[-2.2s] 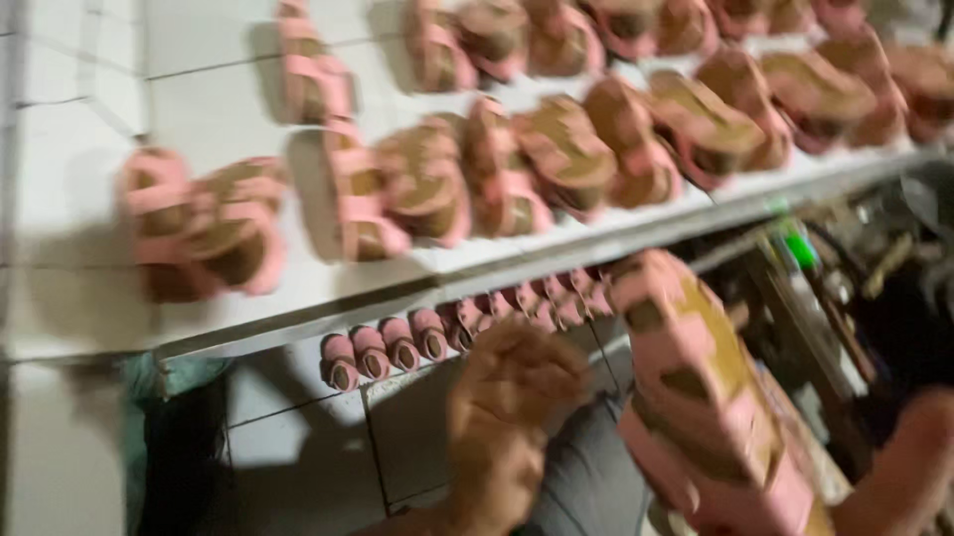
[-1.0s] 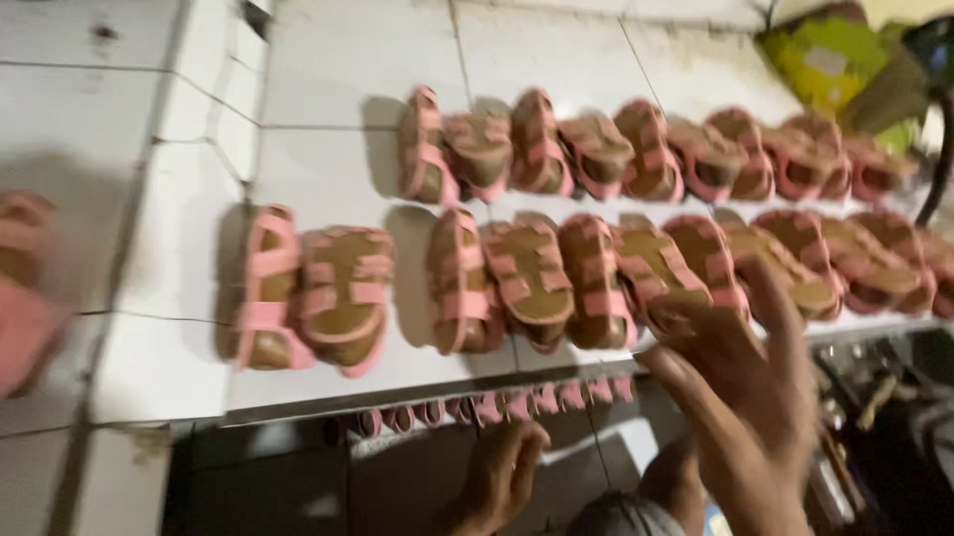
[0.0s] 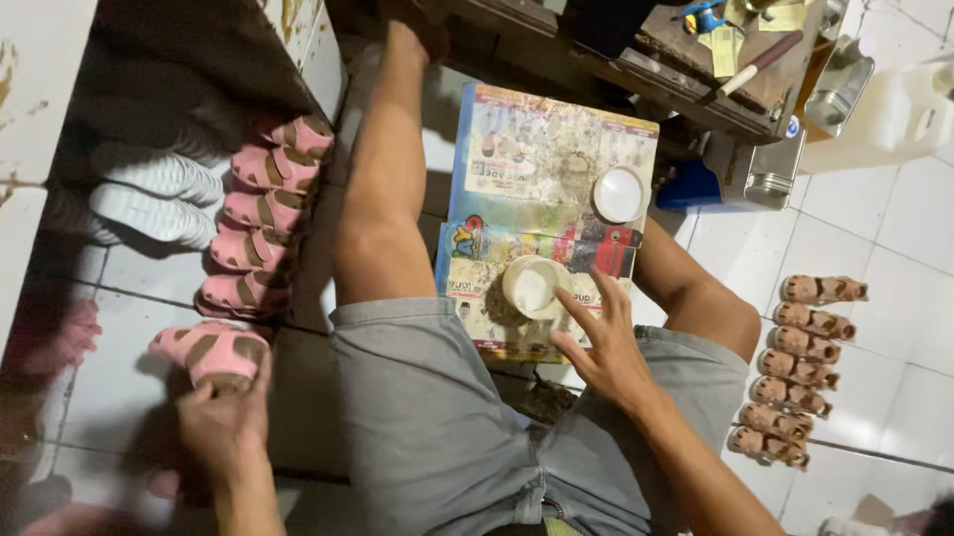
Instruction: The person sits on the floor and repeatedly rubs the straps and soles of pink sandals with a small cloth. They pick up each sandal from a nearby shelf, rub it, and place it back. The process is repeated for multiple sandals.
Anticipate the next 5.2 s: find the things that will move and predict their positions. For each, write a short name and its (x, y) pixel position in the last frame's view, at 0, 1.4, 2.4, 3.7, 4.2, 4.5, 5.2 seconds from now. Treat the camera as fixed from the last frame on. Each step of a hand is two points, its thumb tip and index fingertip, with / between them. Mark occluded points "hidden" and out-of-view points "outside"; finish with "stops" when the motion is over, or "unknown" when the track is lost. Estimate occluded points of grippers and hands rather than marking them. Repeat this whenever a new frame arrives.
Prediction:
pink strapped sandal: (213, 354) (624, 495) (611, 500) (618, 487) (626, 491) (627, 469) (628, 450)
left hand: (191, 365)/(200, 337) (632, 526)/(660, 526) outside/(644, 529) (619, 512)/(628, 459) (625, 506)/(633, 452) (622, 477)/(649, 460) (625, 466)/(665, 435)
right hand: (551, 337)/(557, 290) outside/(699, 460) outside/(668, 460) outside/(661, 503) outside/(643, 472) outside/(645, 474) outside/(661, 471)

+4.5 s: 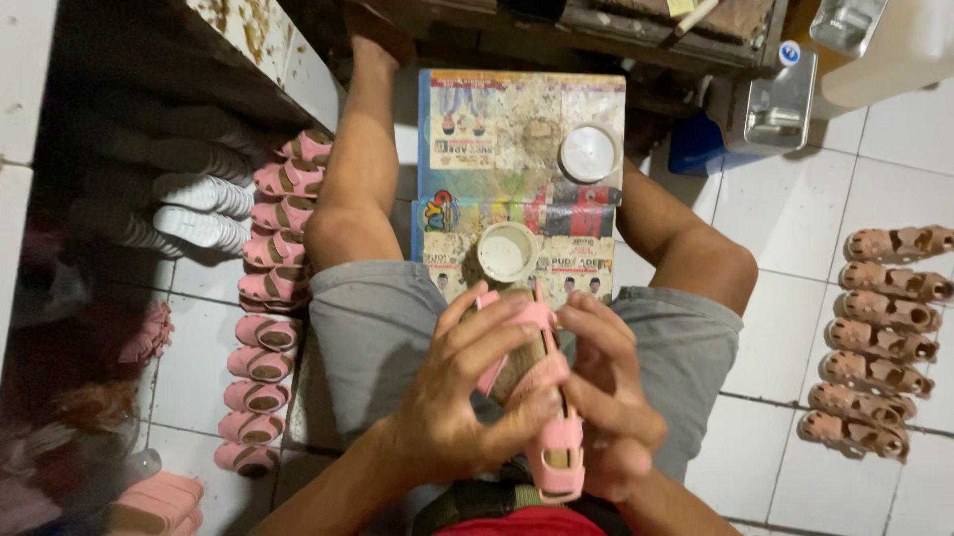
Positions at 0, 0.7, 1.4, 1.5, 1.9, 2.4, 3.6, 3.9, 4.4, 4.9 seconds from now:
pink strapped sandal: (534, 390) (534, 371) (462, 346) (448, 347) (455, 350) (540, 381) (537, 416) (542, 407) (532, 380) (529, 371)
left hand: (544, 405)/(539, 373) (551, 396)/(546, 344) (485, 370)/(452, 303) (475, 368)/(426, 304) (477, 372)/(435, 309) (533, 403)/(524, 326) (556, 435)/(571, 379) (559, 400)/(569, 370) (540, 355)/(554, 347) (531, 334)/(549, 342)
right hand: (631, 474)/(558, 398) (617, 507)/(580, 397) (513, 294)/(518, 257) (500, 280)/(501, 237) (566, 333)/(541, 323) (618, 432)/(567, 353) (620, 437)/(596, 358) (613, 444)/(590, 365) (639, 491)/(582, 411) (652, 500)/(588, 402)

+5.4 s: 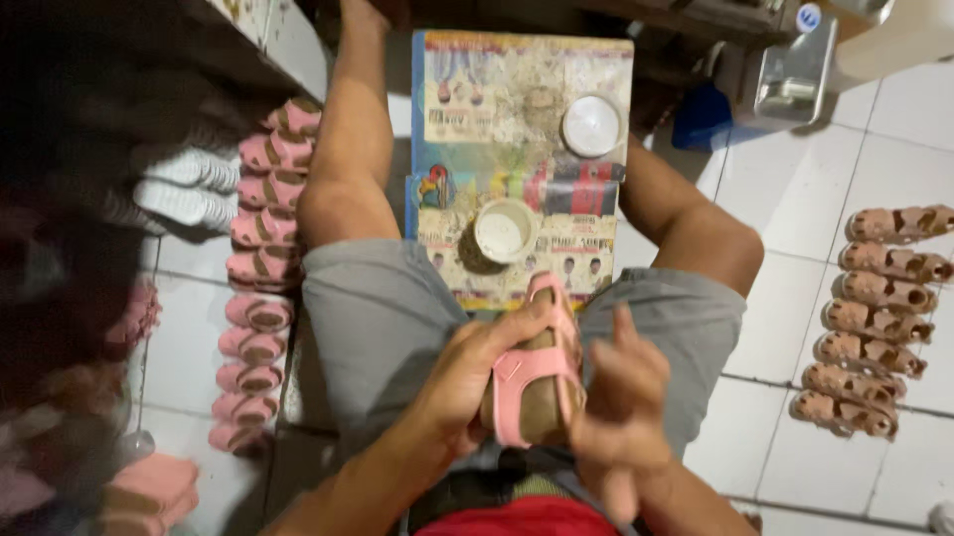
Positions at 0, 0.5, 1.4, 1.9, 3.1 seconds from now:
pink strapped sandal: (537, 365) (534, 362) (545, 388) (550, 407) (576, 402)
left hand: (534, 308)/(564, 336) (526, 305)/(568, 325) (562, 382)/(565, 357) (576, 420)/(576, 361) (594, 479)/(581, 321)
right hand: (635, 496)/(568, 411) (596, 510)/(565, 424) (642, 490)/(582, 405) (657, 504)/(590, 404) (718, 486)/(633, 392)

